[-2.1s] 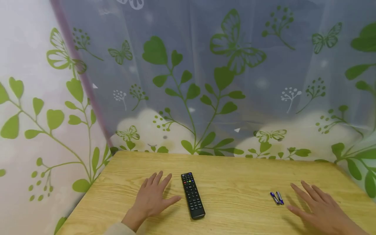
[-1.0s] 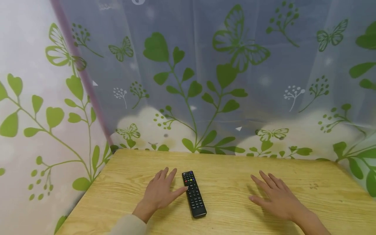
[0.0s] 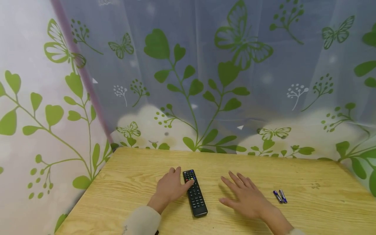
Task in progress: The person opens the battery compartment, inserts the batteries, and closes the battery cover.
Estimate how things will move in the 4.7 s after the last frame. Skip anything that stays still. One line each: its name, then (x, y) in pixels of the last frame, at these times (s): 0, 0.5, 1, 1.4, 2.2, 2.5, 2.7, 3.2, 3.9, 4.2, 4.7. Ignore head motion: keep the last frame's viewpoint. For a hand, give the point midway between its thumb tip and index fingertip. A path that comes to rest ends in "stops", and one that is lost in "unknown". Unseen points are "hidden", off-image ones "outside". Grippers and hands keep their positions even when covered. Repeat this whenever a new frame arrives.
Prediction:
black remote control: (195, 193) (195, 193) (196, 194) (190, 195) (186, 190) (190, 179) (191, 174) (188, 171) (191, 170) (190, 172) (191, 174)
left hand: (186, 171) (189, 174) (192, 177) (192, 177) (191, 172) (191, 160) (192, 153) (190, 150) (194, 150) (193, 152) (193, 154)

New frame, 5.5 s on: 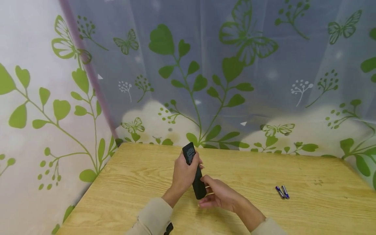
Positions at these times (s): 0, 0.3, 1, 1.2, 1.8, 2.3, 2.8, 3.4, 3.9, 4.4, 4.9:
black battery cover: (200, 188) (202, 190) (203, 188) (203, 188) (204, 191) (205, 188) (205, 182) (205, 182) (204, 181) (203, 181) (234, 167)
left hand: (198, 152) (201, 154) (200, 151) (201, 152) (204, 156) (200, 152) (195, 152) (194, 151) (193, 151) (192, 152) (189, 151)
right hand: (198, 178) (200, 181) (200, 178) (200, 180) (200, 181) (200, 178) (204, 175) (202, 177) (201, 178) (201, 178) (230, 165)

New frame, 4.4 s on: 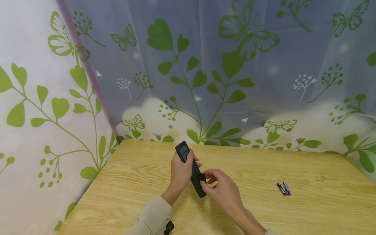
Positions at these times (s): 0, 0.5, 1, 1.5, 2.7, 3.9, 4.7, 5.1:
black battery cover: (202, 179) (233, 165) (300, 172) (314, 189) hidden (310, 188) stops
blue and silver battery: (281, 189) (281, 189) (281, 189) (281, 189) (281, 189) hidden (274, 182) (268, 180)
right hand: (201, 175) (230, 163) (293, 165) (304, 179) (282, 174) unknown

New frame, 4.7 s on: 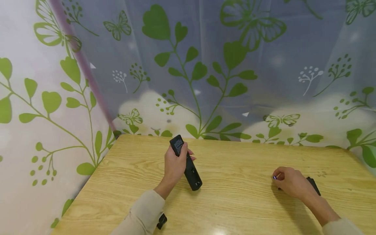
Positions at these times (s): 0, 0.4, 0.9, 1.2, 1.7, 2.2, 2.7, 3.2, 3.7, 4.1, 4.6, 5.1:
blue and silver battery: (276, 179) (269, 177) (240, 171) (227, 172) (206, 176) (201, 178) (199, 179) (198, 181) (199, 182) (199, 182) hidden hidden
right hand: (268, 176) (261, 171) (237, 166) (223, 167) (204, 171) (199, 173) (197, 174) (195, 176) (195, 178) (196, 182) (194, 182) (192, 178)

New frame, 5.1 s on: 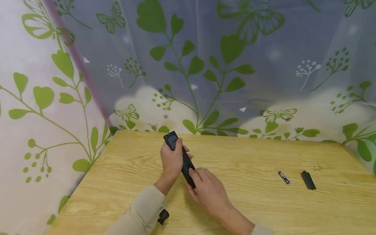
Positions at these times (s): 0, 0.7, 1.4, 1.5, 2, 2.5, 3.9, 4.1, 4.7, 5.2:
blue and silver battery: (284, 178) (284, 178) (284, 178) (284, 178) (284, 178) (284, 178) (284, 175) (282, 174) (261, 174) (243, 176)
right hand: (189, 174) (192, 176) (218, 169) (225, 167) (258, 159) (280, 168) (281, 178) (278, 177) (258, 178) (241, 178)

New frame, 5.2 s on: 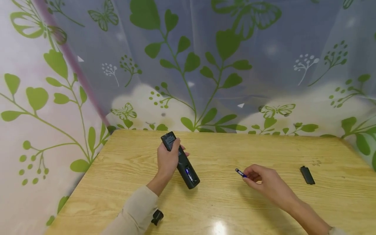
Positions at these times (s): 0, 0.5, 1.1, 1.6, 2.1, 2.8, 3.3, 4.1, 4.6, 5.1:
blue and silver battery: (241, 173) (220, 176) (200, 179) (196, 175) stops
right hand: (240, 175) (220, 178) (201, 179) (198, 176) stops

